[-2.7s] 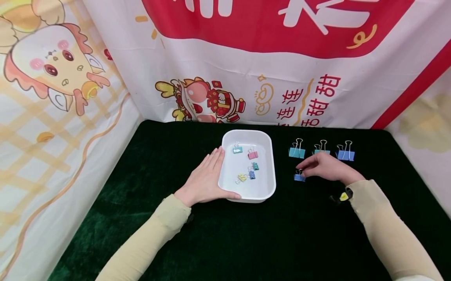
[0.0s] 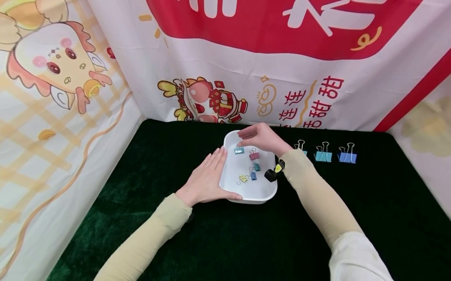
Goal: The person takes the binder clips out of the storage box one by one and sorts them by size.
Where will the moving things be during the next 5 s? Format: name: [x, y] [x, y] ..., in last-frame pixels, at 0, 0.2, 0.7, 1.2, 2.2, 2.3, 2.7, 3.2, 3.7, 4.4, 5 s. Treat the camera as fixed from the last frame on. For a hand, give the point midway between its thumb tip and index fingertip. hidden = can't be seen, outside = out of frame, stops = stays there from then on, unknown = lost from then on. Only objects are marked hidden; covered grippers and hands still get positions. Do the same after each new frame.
medium teal binder clip: [239, 151] [239, 151] [239, 151] [239, 152] [239, 153] [238, 149] [241, 147] [252, 144] [274, 145] [309, 155] [330, 171]
right hand: [235, 139] [233, 141] [234, 145] [233, 148] [235, 149] [236, 147] [238, 144] [249, 139] [270, 141] [305, 148] [327, 163]

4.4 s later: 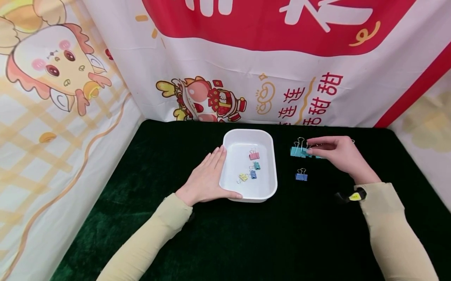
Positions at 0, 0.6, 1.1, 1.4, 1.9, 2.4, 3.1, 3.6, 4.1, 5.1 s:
medium teal binder clip: [307, 152] [329, 168] [332, 178] stops
right hand: [304, 146] [327, 160] [329, 170] [329, 171] [329, 170] [320, 158] [284, 150] [257, 154] [247, 145] [244, 150]

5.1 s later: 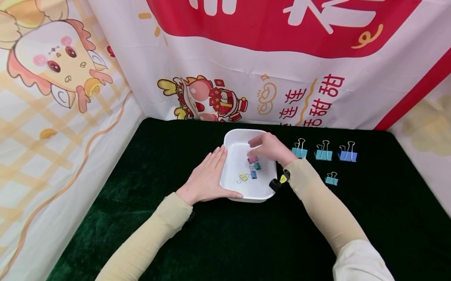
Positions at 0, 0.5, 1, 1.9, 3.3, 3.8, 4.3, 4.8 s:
pink binder clip: [252, 159] [249, 162] [248, 163] [244, 162] [285, 146] [314, 151] [339, 162] [358, 179]
right hand: [245, 150] [243, 158] [240, 159] [241, 161] [283, 143] [311, 146] [335, 157] [354, 172]

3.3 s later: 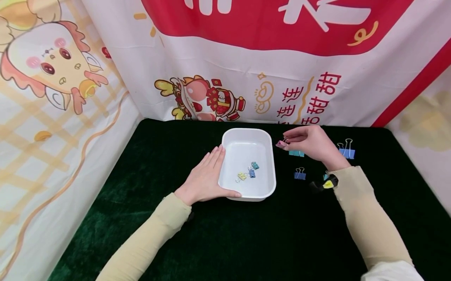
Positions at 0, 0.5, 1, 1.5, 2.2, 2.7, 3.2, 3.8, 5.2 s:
pink binder clip: [282, 144] [311, 149] [336, 160] [356, 176] stops
right hand: [281, 141] [309, 144] [333, 154] [351, 170] [352, 171] [343, 158] [315, 150] [283, 152] [237, 175]

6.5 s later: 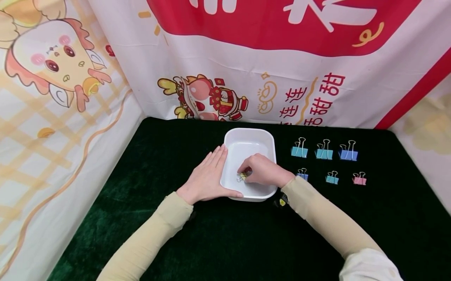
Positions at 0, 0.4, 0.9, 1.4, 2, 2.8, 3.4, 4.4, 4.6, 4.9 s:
small yellow binder clip: [243, 176] [245, 168] [263, 158] [282, 156] [298, 161] [304, 185] [303, 191] stops
right hand: [237, 177] [241, 168] [258, 160] [276, 157] [292, 162] [301, 186] [299, 191] [300, 183] [295, 170] [277, 167]

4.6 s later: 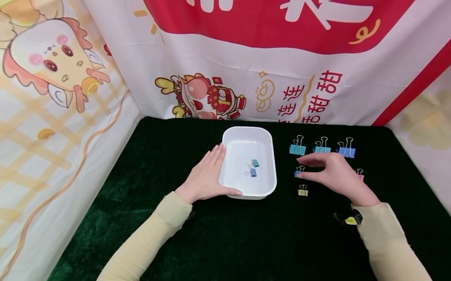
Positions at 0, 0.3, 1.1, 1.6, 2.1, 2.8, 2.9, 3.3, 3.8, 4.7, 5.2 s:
small blue binder clip: [253, 173] [253, 173] [253, 173] [253, 173] [250, 173] [249, 174] [248, 173] [251, 169] [264, 164] [310, 163] [325, 169]
right hand: [293, 168] [275, 164] [244, 168] [243, 170] [244, 172] [245, 173] [245, 173] [251, 170] [263, 166] [308, 162] [323, 167]

